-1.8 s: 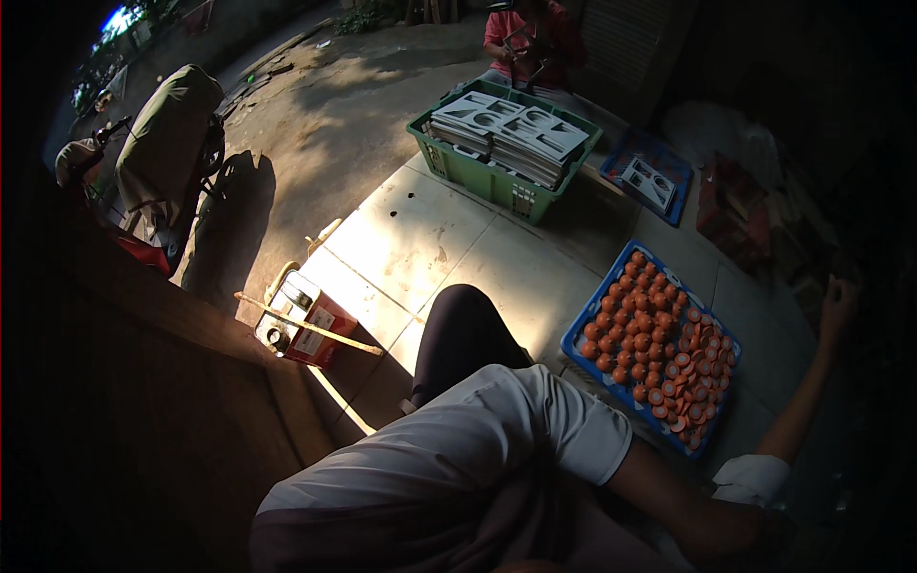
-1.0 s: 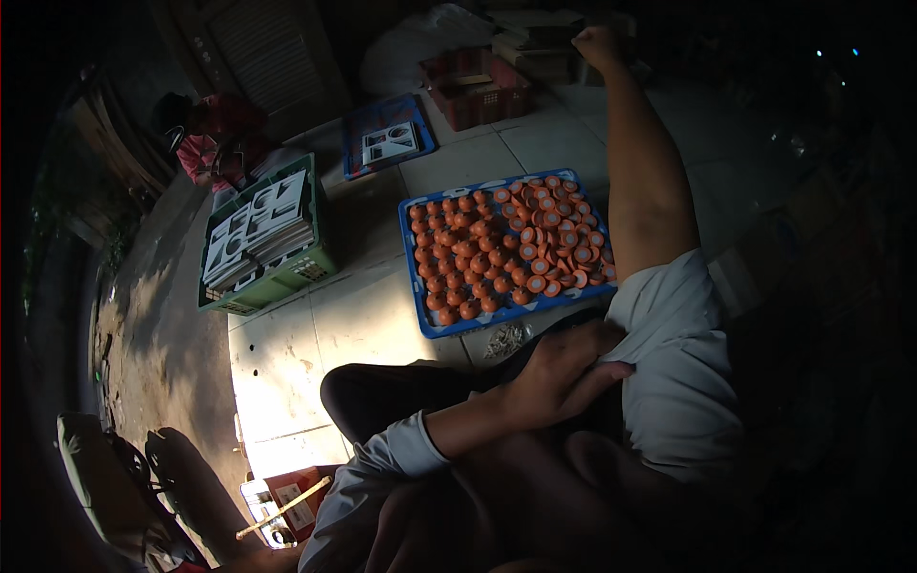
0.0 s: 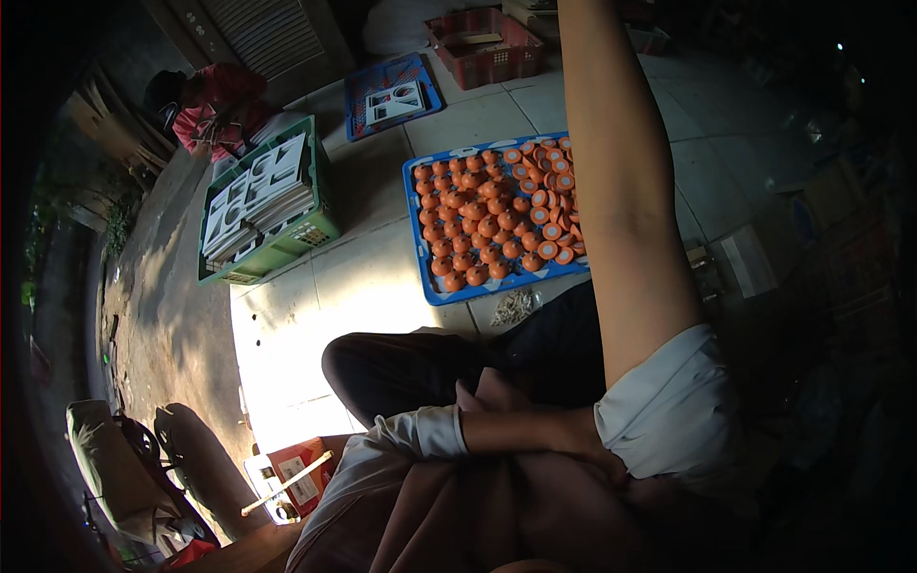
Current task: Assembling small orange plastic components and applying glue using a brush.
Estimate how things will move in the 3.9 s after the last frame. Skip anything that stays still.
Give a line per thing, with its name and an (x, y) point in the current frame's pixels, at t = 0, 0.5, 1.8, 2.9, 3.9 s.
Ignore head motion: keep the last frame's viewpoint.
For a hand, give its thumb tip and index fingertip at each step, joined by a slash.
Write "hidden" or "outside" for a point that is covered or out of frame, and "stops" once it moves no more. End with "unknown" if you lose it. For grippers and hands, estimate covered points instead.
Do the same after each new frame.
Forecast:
wooden-handled glue brush: hidden hidden (670, 333) (700, 351) (648, 342)
left hand: (618, 464)/(665, 395) (331, 154)/(334, 152) (525, 362)/(546, 342) (628, 361)/(628, 356) (636, 322)/(629, 332)
right hand: outside (322, 391)/(317, 351) (637, 327)/(638, 316) (708, 354)/(709, 355) (665, 318)/(663, 313)

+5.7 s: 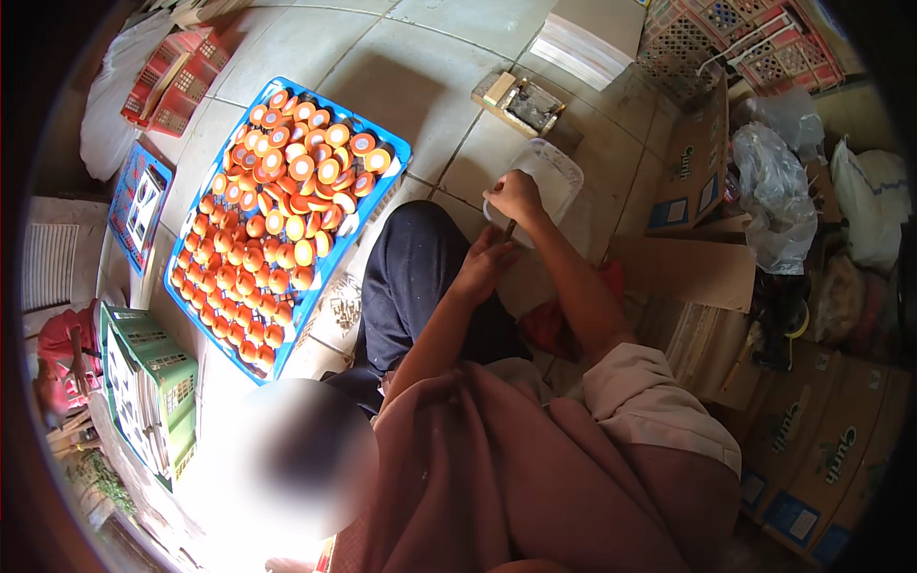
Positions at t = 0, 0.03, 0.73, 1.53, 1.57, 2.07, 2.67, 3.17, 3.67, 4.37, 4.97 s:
clear plastic bag: (774, 198) (774, 198) (774, 198) (774, 198) (774, 198) (774, 198) (775, 195) (681, 110) (227, 199) (242, 315) (263, 352)
left hand: (509, 246)/(507, 226) (510, 246)/(508, 226) (518, 253)/(506, 233) (504, 235)/(494, 235) (503, 233)/(493, 233) (442, 242)/(472, 232) (381, 315)/(394, 296) (444, 311)/(400, 203) (149, 268)/(167, 228) (178, 340)/(189, 313) (172, 377)/(186, 351)
right hand: (485, 195)/(500, 193) (485, 195)/(499, 193) (511, 226)/(518, 226) (554, 282)/(545, 263) (544, 287)/(533, 269) (503, 272)/(502, 261) (787, 248)/(804, 256) (741, 65)/(771, 37) (300, 188)/(298, 173) (189, 302)/(176, 270) (297, 314)/(273, 277)

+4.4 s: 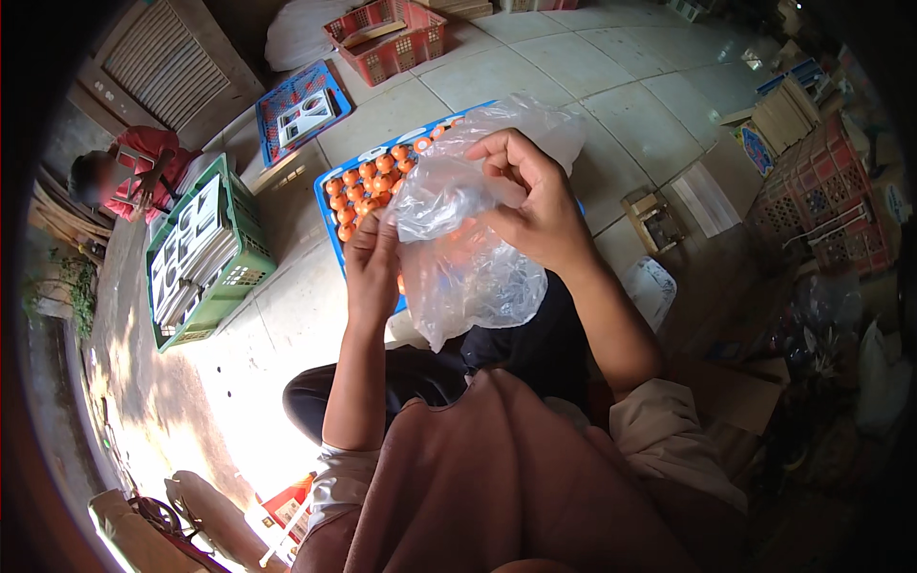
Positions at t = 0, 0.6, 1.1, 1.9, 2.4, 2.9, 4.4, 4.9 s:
clear plastic bag: (466, 236) (439, 277) (451, 219) (442, 203) (448, 187) (464, 196) (451, 208) (428, 204)
left hand: (389, 214)/(406, 206) (323, 241)/(356, 233) (385, 280)/(366, 214) (372, 261)/(350, 194) (304, 208)/(362, 170) (400, 278)/(422, 198) (363, 181)/(357, 169) (326, 192)/(322, 177)
right hand: (478, 192)/(485, 167) (514, 262)/(491, 231) (547, 190)/(526, 165) (535, 261)/(569, 182) (606, 364)/(604, 377) (595, 289)/(615, 239) (613, 363)/(613, 365) (632, 344)/(625, 347)

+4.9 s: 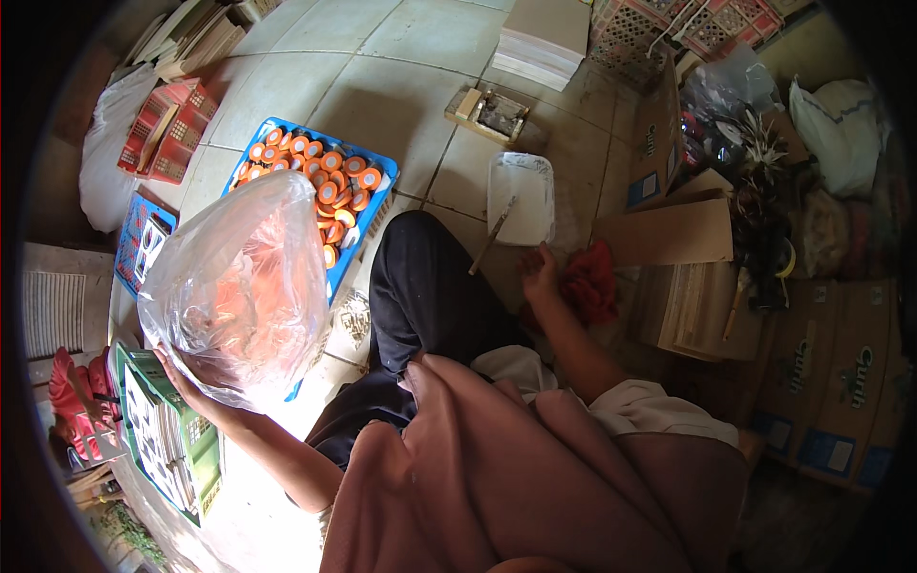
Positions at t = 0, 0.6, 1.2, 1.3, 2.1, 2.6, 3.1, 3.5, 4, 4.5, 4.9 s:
white plastic glue tray: (521, 199) (521, 196) (530, 196) (530, 185) (275, 353) (226, 349) (226, 374) (215, 432) (204, 444) (182, 354) (195, 309)
wooden-handled glue brush: (493, 235) (493, 235) (532, 242) (544, 249) (390, 306) (330, 305) (321, 341) (315, 403) (320, 431) (292, 363) (297, 353)
clear plastic bag: (238, 289) (233, 287) (230, 291) (231, 288) (214, 298) (183, 251) (215, 328) (205, 416) (191, 421) (206, 302) (221, 286)
left hand: (163, 357)/(160, 337) (159, 360)/(155, 333) (153, 342)/(151, 331) (153, 321)/(155, 310) (238, 275)/(255, 252) (141, 337)/(164, 292) (264, 396)/(260, 383) (144, 384)/(130, 364) (285, 388)/(252, 337) (238, 389)/(227, 374) (272, 426)/(256, 410)
right hand: (541, 243)/(537, 248) (530, 234)/(529, 233) (563, 231)/(556, 224) (575, 223)/(568, 215) (375, 243)/(357, 258) (316, 244)/(299, 243) (297, 298)/(294, 299) (279, 362)/(272, 351) (254, 374)/(253, 365) (262, 315)/(257, 308) (277, 285)/(278, 267)

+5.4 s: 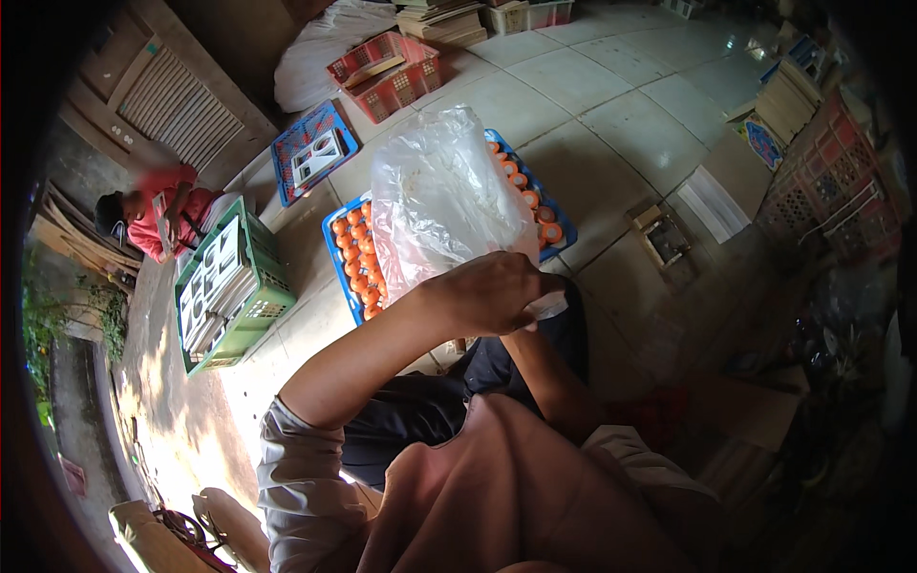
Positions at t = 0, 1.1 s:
white plastic glue tray: (456, 208) (742, 302)
clear plastic bag: (450, 205) (736, 301)
left hand: (539, 328)/(561, 285) (559, 340)/(579, 298)
right hand: (503, 241)/(488, 226) (747, 323)/(745, 320)

